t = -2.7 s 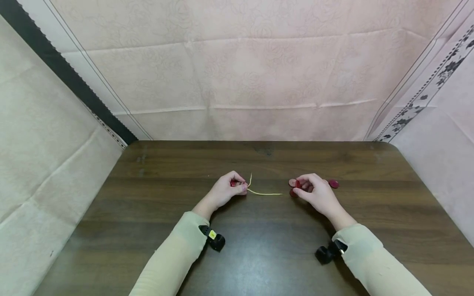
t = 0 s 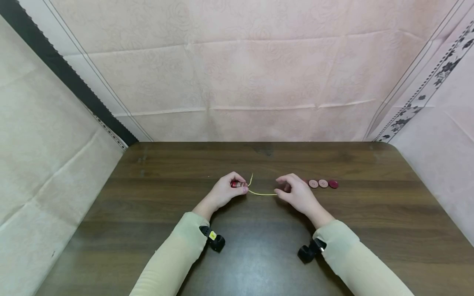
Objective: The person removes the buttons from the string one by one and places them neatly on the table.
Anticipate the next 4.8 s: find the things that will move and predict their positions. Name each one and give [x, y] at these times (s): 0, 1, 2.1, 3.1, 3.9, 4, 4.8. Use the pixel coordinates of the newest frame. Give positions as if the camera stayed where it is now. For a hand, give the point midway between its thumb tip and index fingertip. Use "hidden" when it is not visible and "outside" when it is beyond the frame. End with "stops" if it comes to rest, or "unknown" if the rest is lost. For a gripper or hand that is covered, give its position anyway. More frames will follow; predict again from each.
pink button: hidden hidden [251, 185] [271, 184] [285, 184] [288, 184] [312, 187]
right hand: [275, 186] [242, 189] [249, 186] [269, 184] [284, 184] [286, 184] [309, 187]

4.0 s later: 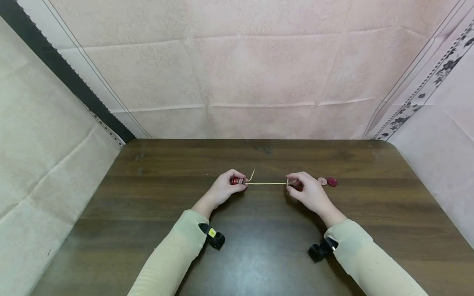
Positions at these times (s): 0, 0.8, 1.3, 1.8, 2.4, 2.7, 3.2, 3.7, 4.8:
pink button: [287, 183] [311, 186] [314, 188] stops
right hand: [286, 182] [308, 185] [312, 188] [313, 190] [313, 189] [311, 184] [291, 183] [264, 185] [248, 185]

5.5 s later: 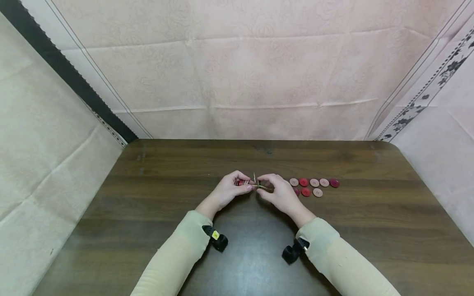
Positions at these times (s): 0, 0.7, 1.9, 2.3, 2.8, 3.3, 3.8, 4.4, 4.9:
brown button: [259, 183] [269, 183] [286, 184] [292, 185] [303, 184] [313, 185] [323, 188] [328, 191] [329, 191]
right hand: [257, 185] [267, 184] [284, 185] [290, 186] [300, 184] [309, 185] [319, 187] [326, 190] [327, 190]

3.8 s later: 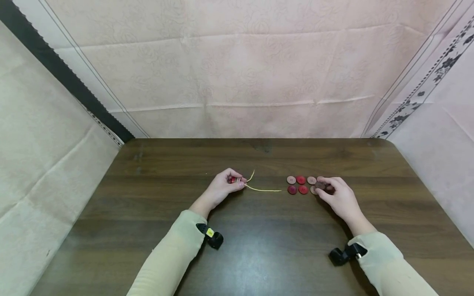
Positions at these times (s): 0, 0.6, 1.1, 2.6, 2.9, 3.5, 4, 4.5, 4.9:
right hand: [316, 185] [323, 188] [324, 188] [277, 185] [256, 185] [244, 185] [243, 185] [245, 185] [250, 184]

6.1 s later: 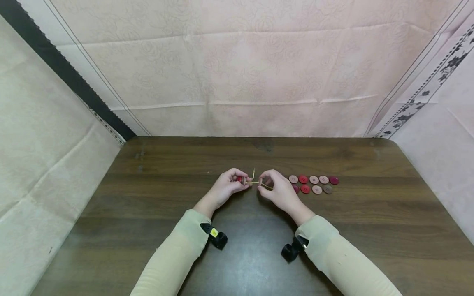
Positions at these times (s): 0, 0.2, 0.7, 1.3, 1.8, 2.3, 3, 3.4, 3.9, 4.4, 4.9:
pink button: [261, 182] [262, 182] [269, 180] [282, 179] [296, 179] [315, 180] [334, 185] [339, 188] stops
right hand: [258, 183] [260, 183] [267, 180] [279, 180] [293, 180] [310, 181] [330, 185] [336, 188] [337, 190] [338, 189] [338, 185]

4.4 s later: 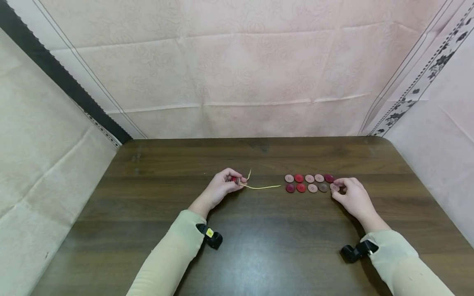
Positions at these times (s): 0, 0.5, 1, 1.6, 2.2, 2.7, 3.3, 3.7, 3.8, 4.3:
pink button: hidden hidden hidden hidden hidden hidden [243, 181] [246, 182] [249, 181] [259, 182]
right hand: [333, 188] [333, 183] [313, 177] [271, 180] [251, 184] [242, 185] [241, 184] [245, 183] [247, 183] [258, 183]

